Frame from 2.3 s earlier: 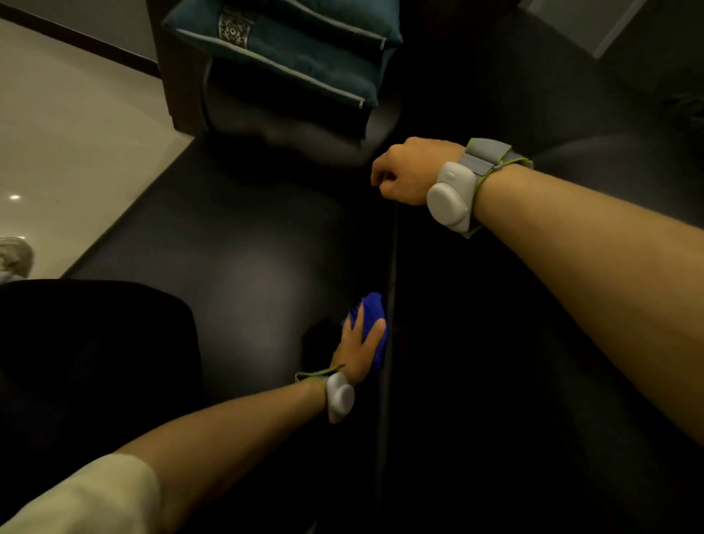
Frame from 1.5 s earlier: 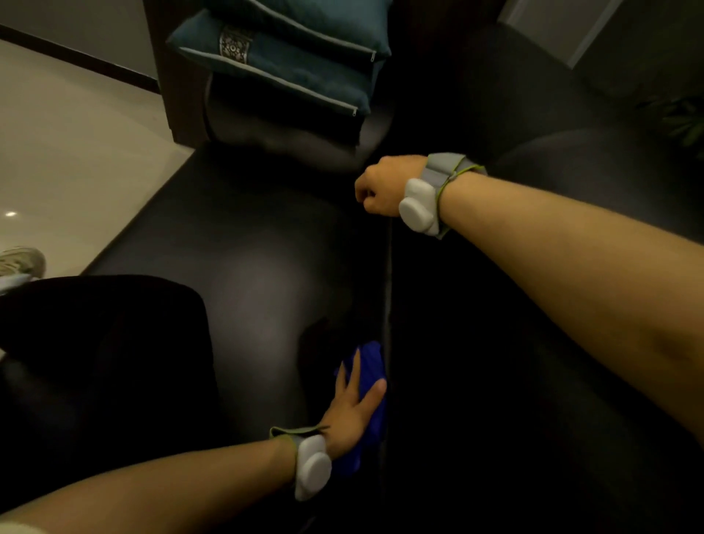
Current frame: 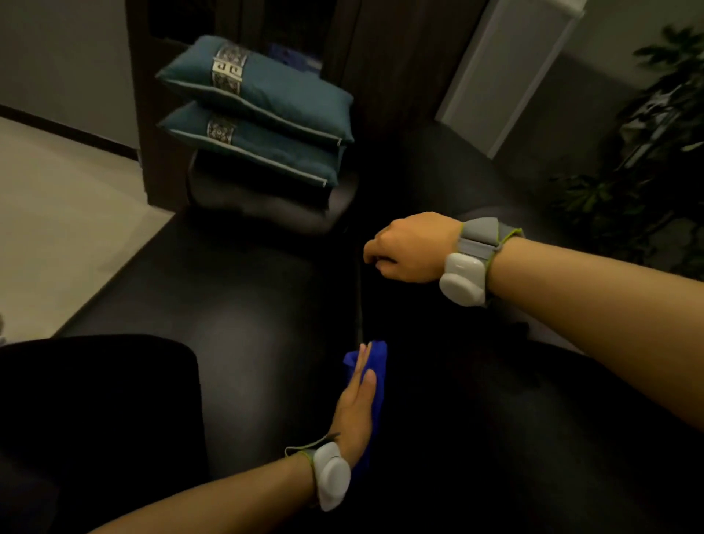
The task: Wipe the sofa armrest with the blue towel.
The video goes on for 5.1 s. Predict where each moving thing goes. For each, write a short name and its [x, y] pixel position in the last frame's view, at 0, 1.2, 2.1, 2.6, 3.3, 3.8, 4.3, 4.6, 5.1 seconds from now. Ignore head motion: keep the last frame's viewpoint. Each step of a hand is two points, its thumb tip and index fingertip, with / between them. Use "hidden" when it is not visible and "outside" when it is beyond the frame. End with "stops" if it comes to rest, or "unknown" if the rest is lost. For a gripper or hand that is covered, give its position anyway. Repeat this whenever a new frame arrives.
blue towel: [371, 391] [419, 316] [629, 279] [681, 329] outside [698, 364] [617, 332] [546, 296] [579, 351]
left hand: [375, 371]/[373, 349] [429, 300]/[416, 273] [673, 308]/[685, 297] outside outside outside [662, 384]/[692, 340] [555, 297]/[571, 268] [581, 349]/[614, 314]
right hand: [378, 260]/[369, 259] [532, 195]/[517, 198] [697, 229]/[669, 231] [675, 241]/[649, 243] outside outside [661, 262]/[632, 256] [667, 268]/[637, 265] [656, 264]/[628, 260]

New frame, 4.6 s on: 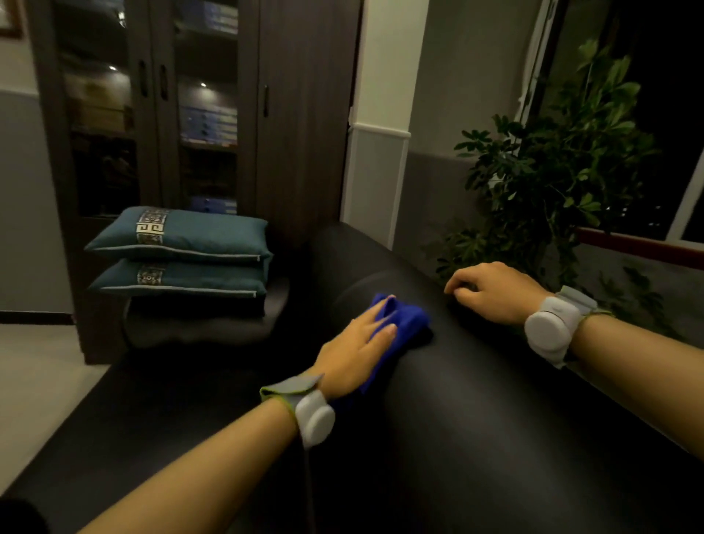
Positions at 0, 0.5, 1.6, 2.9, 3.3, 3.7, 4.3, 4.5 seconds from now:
blue towel: [389, 333] [406, 363] [337, 367] [314, 462] [317, 405] [314, 507] [363, 356] [401, 334]
left hand: [392, 331]/[400, 307] [404, 360]/[417, 329] [352, 363]/[340, 331] [318, 445]/[308, 434] [327, 392]/[317, 366] [333, 502]/[308, 459] [386, 369]/[396, 327] [434, 343]/[453, 313]
right hand: [454, 289]/[442, 292] [446, 288]/[435, 291] [360, 306]/[356, 310] [311, 347]/[307, 347] [319, 343]/[313, 343] [318, 342]/[311, 341] [390, 287]/[380, 290] [446, 281]/[435, 287]

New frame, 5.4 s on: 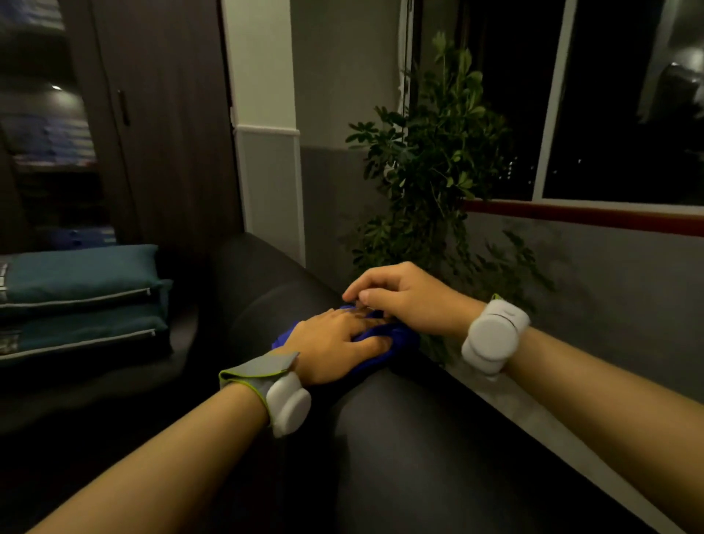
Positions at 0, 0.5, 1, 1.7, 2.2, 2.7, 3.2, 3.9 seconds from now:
blue towel: [352, 338] [342, 338] [365, 363] [412, 428] [399, 414] [387, 386] [431, 457] [261, 480]
left hand: [388, 337]/[397, 318] [385, 334]/[393, 320] [411, 365]/[426, 338] [458, 442]/[458, 388] [466, 419]/[459, 376] [424, 376]/[423, 349] [468, 458]/[471, 397] [271, 464]/[248, 426]
right hand: [366, 293]/[350, 296] [369, 305]/[351, 308] [388, 307]/[372, 314] [400, 331]/[384, 339] [385, 304]/[365, 313] [402, 299]/[379, 308] [414, 287]/[392, 295] [279, 338]/[266, 344]

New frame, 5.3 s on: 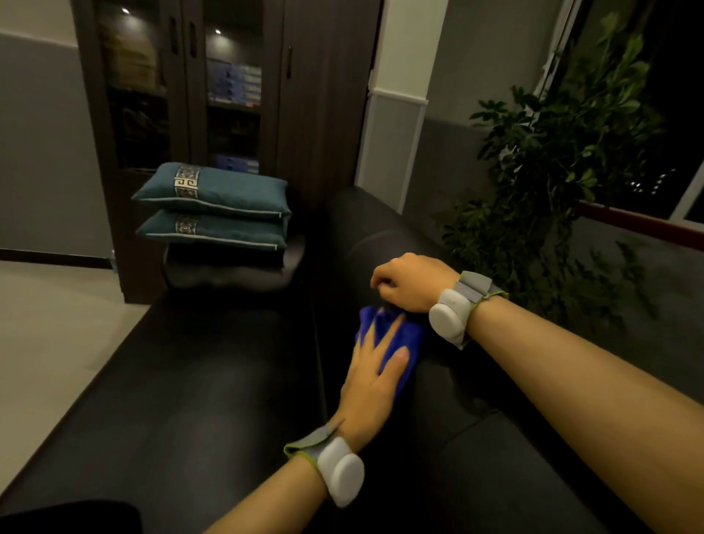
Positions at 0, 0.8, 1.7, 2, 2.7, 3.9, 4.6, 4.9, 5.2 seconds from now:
blue towel: [389, 347] [386, 345] [331, 448] [345, 414] [305, 500] [318, 509] outside outside outside
left hand: [407, 346]/[401, 312] [399, 338]/[389, 306] [334, 424]/[334, 418] [350, 396]/[341, 376] [307, 484]/[297, 477] [319, 508]/[310, 486] outside outside/[320, 522] outside
right hand: [380, 284]/[371, 287] [379, 282]/[372, 286] [363, 303]/[353, 304] [357, 310]/[348, 311] [346, 329]/[338, 329] [321, 366]/[314, 359] [288, 434]/[281, 426] [271, 466]/[267, 456] [282, 494]/[275, 479]

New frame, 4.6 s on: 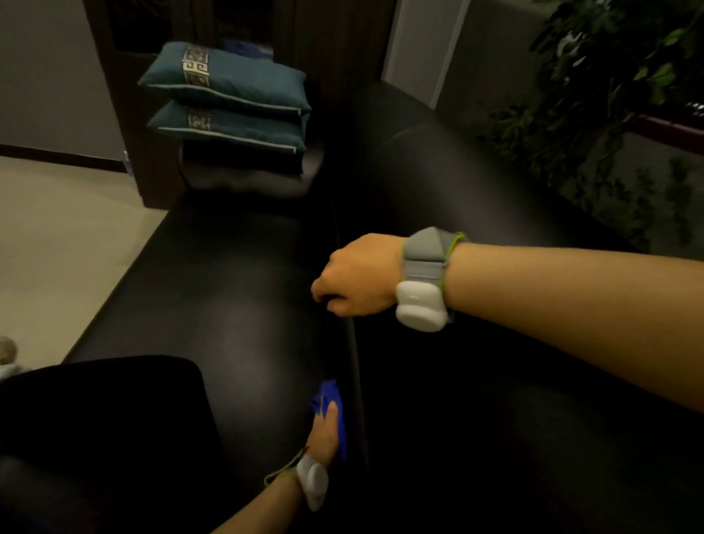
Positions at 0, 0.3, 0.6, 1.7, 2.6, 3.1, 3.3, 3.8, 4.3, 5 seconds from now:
blue towel: [331, 414] [347, 412] [338, 428] [392, 310] [508, 246] [515, 232] [522, 213] [542, 218] [582, 231] [558, 213]
left hand: [330, 406]/[324, 398] [351, 408]/[344, 386] [337, 417]/[327, 406] [408, 317]/[404, 284] [482, 130]/[498, 124] [439, 212]/[458, 193] [449, 214]/[462, 189] [445, 217]/[462, 192] [447, 215]/[464, 191] [446, 216]/[458, 191]
right hand: [327, 301]/[318, 297] [311, 327]/[305, 322] [323, 348]/[314, 340] [360, 233]/[350, 228] [521, 200]/[502, 188] [515, 246]/[493, 210] [531, 218]/[530, 201] [554, 223]/[541, 209] [584, 234]/[572, 215] [561, 210]/[539, 193]

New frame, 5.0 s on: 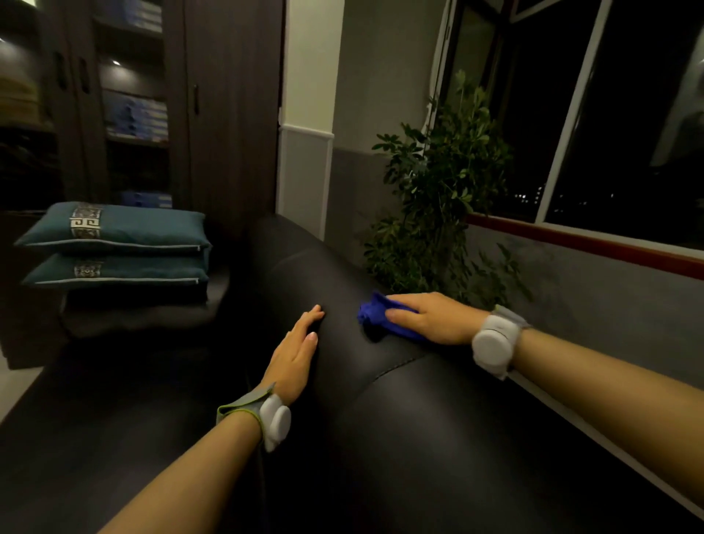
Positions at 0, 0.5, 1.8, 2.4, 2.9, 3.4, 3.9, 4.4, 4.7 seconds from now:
blue towel: [389, 317] [385, 329] outside [267, 467] [419, 366] [370, 328] [392, 333] [399, 341] [464, 380]
left hand: [314, 333]/[322, 310] [314, 339]/[320, 314] [154, 522]/[179, 503] [195, 483]/[220, 461] [282, 432]/[307, 393] [206, 411]/[238, 379] [174, 377]/[205, 359] [296, 314]/[331, 304] [367, 313]/[409, 293]
right hand: [388, 316]/[376, 303] [385, 330]/[375, 317] outside [258, 473]/[261, 444] [411, 360]/[426, 359] [348, 325]/[375, 326] [365, 329]/[389, 308] [370, 339]/[400, 321] [431, 372]/[468, 367]

